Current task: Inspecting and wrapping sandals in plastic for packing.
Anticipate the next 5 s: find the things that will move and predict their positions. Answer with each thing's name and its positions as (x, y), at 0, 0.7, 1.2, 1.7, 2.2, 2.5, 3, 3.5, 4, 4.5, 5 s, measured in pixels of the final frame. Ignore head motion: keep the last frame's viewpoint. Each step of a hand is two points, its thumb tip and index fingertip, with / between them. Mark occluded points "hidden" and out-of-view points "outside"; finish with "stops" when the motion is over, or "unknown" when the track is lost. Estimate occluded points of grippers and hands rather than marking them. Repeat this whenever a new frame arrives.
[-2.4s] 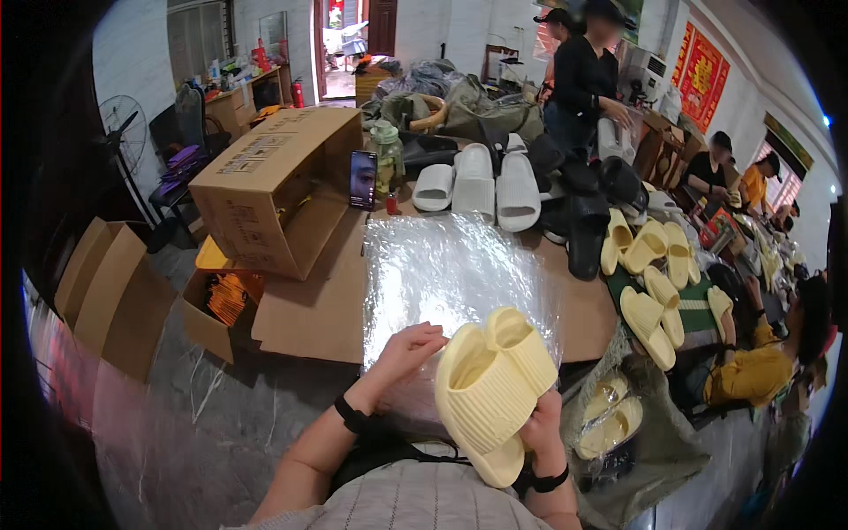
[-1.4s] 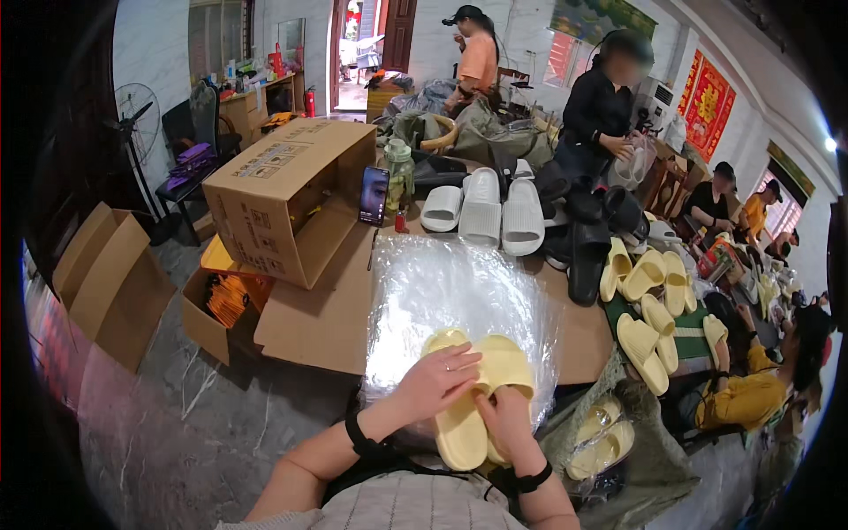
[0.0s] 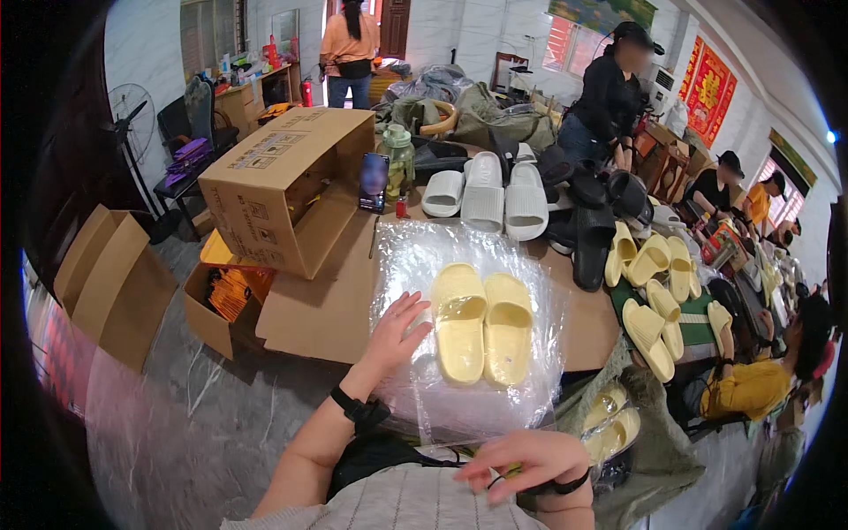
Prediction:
pair of yellow sandals: (482, 325) (470, 315) (541, 363) (623, 480) (616, 458) stops
pair of yellow sandals: (656, 331) (656, 331) (656, 331) (656, 331) (656, 331) (656, 331) (633, 319) (509, 316) (505, 325) (486, 328) (493, 355)
clear plastic bag: (470, 331) (469, 327) (538, 368) (620, 483) (615, 460) stops
left hand: (428, 329)/(427, 307) (423, 341)/(419, 303) (417, 337)/(408, 297) (431, 336)/(423, 302) (417, 337)/(408, 303) (423, 340)/(415, 306) (427, 342)/(416, 309) (434, 342)/(420, 309) stops
right hand: (486, 476)/(466, 451) (465, 307)/(475, 312) (550, 372)/(555, 367) (624, 494)/(624, 496) (622, 440)/(626, 442) (639, 341)/(659, 335) (613, 313)/(620, 312) (478, 325)/(483, 318) (526, 320)/(534, 316) (486, 329)/(499, 327) (496, 354)/(507, 356)

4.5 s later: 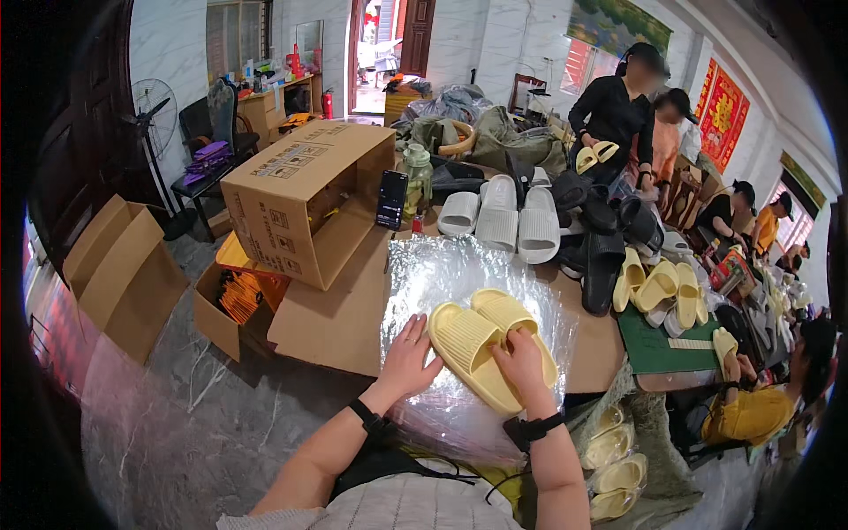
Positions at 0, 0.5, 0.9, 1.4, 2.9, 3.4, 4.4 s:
pair of yellow sandals: (493, 347) (498, 373) (508, 372) (520, 370) (549, 394) (553, 393) (500, 410)
left hand: (441, 357)/(433, 327) (441, 359)/(431, 329) (435, 358)/(434, 337) (439, 405)/(449, 372) (451, 391)/(454, 366) (443, 369)/(448, 362) (450, 336)/(460, 335)
right hand: (494, 348)/(506, 347) (501, 373)/(513, 376) unknown

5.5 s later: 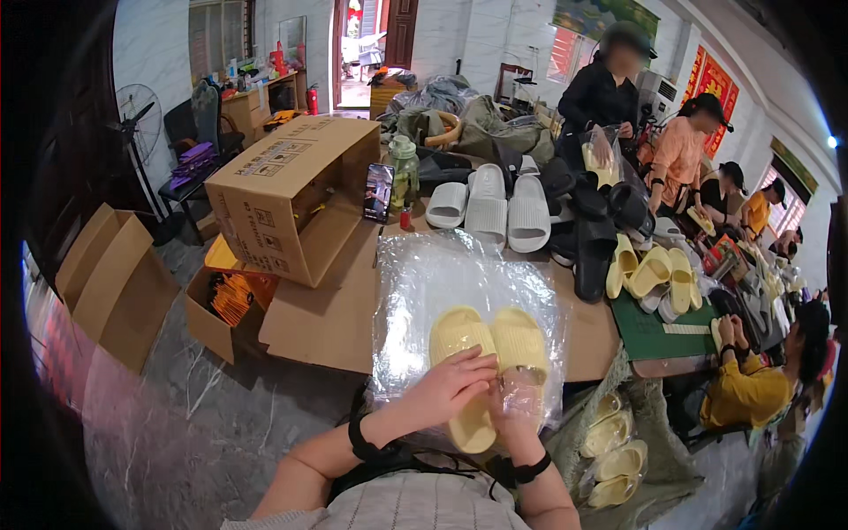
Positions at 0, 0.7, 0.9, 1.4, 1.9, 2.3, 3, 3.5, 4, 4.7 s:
pair of yellow sandals: (489, 372) (481, 330) (477, 331) (477, 331) (477, 331) (476, 329) (474, 324) (564, 371) (619, 445) (607, 432)
clear plastic bag: (470, 331) (473, 332) (469, 335) (470, 337) (470, 337) (471, 336) (470, 331) (562, 378) (617, 448) (606, 435)
left hand: (482, 386)/(493, 372) (476, 407)/(489, 382) (456, 370)/(461, 342) (437, 346)/(437, 322) (418, 344)/(429, 322) (415, 344)/(430, 322) (429, 345)/(430, 317) (439, 350)/(427, 320) (440, 351)/(430, 322) (427, 350)/(422, 322)
right hand: (487, 380)/(499, 381) (477, 346)/(495, 326) (468, 424)/(470, 396) (542, 377)/(546, 365) (498, 346)/(510, 346) (473, 326)/(499, 328) (475, 308)/(486, 317) (579, 372)/(582, 382) (622, 449)/(624, 454) (602, 428)/(605, 435)

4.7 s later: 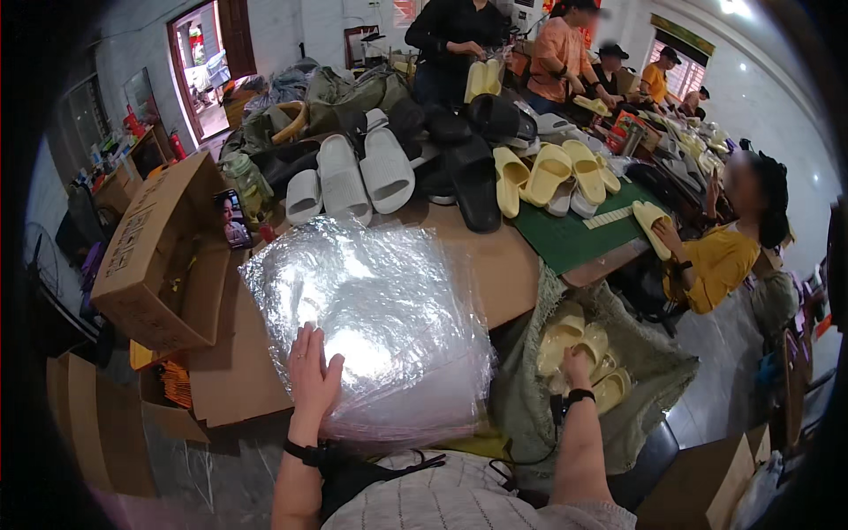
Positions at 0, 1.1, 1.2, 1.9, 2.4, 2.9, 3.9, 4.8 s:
pair of yellow sandals: (572, 348) (585, 363) stops
pair of light grey sandals: (366, 176) (366, 176) (366, 176) (363, 157) (392, 159) (389, 324) (387, 314) (391, 306)
clear plastic bag: (572, 352) (585, 368) stops
right hand: (565, 346)/(572, 351) (369, 214)/(367, 194) (360, 209)/(357, 179) (364, 188)/(372, 165) (401, 157)/(395, 165) (361, 304)/(367, 298) (396, 311)/(408, 301) (376, 301)/(395, 300)

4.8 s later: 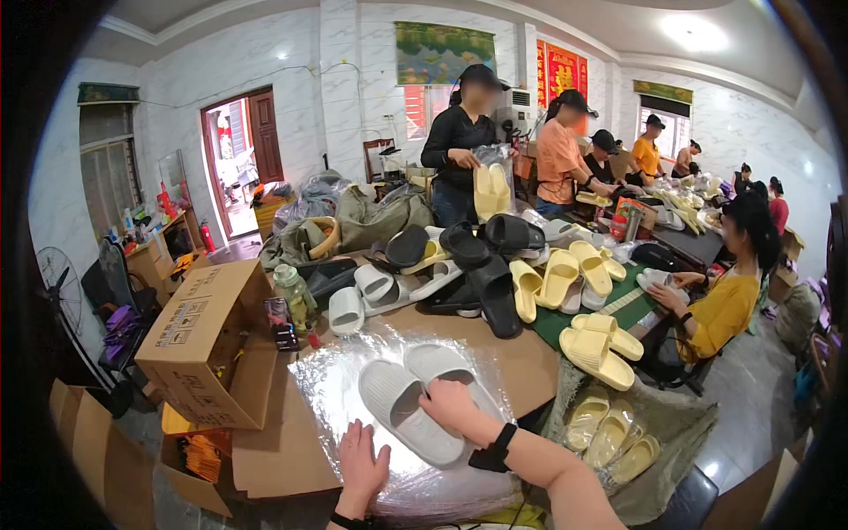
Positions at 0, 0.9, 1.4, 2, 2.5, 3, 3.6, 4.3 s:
pair of light grey sandals: (431, 403) (419, 423) (421, 421) (420, 418) (479, 422) (517, 407) (509, 413) (465, 465)
left hand: (388, 450)/(368, 429) (378, 451)/(360, 427) (375, 448)/(361, 425) (386, 469)/(372, 440) (404, 476)/(391, 445) (398, 448)/(397, 434) (406, 453)/(399, 438) (382, 434)/(382, 430)
right hand: (418, 398)/(434, 398) (408, 428)/(425, 420) (408, 423)/(425, 420) (415, 418)/(428, 422) (486, 425)/(499, 430) (524, 413)/(528, 413) (521, 418)/(524, 413) (475, 466)/(496, 463)

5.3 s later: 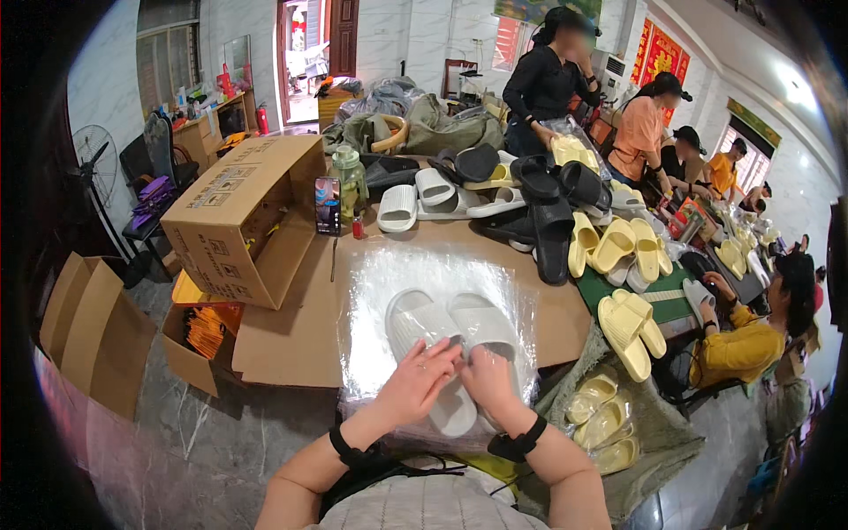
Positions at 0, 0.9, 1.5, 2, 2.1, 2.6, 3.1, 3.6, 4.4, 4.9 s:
pair of light grey sandals: (454, 358) (451, 327) (448, 324) (477, 344) (522, 348) (593, 433) (601, 429) stops
light grey sandal: (398, 208) (398, 208) (398, 208) (398, 208) (398, 208) (398, 208) (398, 208) (398, 208) (398, 208) (414, 197)
clear plastic bag: (440, 338) (443, 339) (440, 335) (468, 347) (517, 356) (589, 438) (599, 433) stops
left hand: (446, 376)/(446, 373) (403, 356)/(404, 342) (399, 356)/(403, 333) (397, 359)/(381, 321) (395, 357)/(380, 320) (392, 356)/(382, 323) (404, 365)/(387, 335) (411, 365)/(393, 337) stops
right hand: (455, 365)/(470, 367) (447, 385)/(453, 364) (432, 320)/(452, 328) (480, 348)/(486, 353) (531, 364)/(533, 370) (600, 449)/(598, 453) (583, 426)/(587, 433) (505, 320)/(507, 316) (383, 230)/(392, 225) (403, 214)/(411, 211)

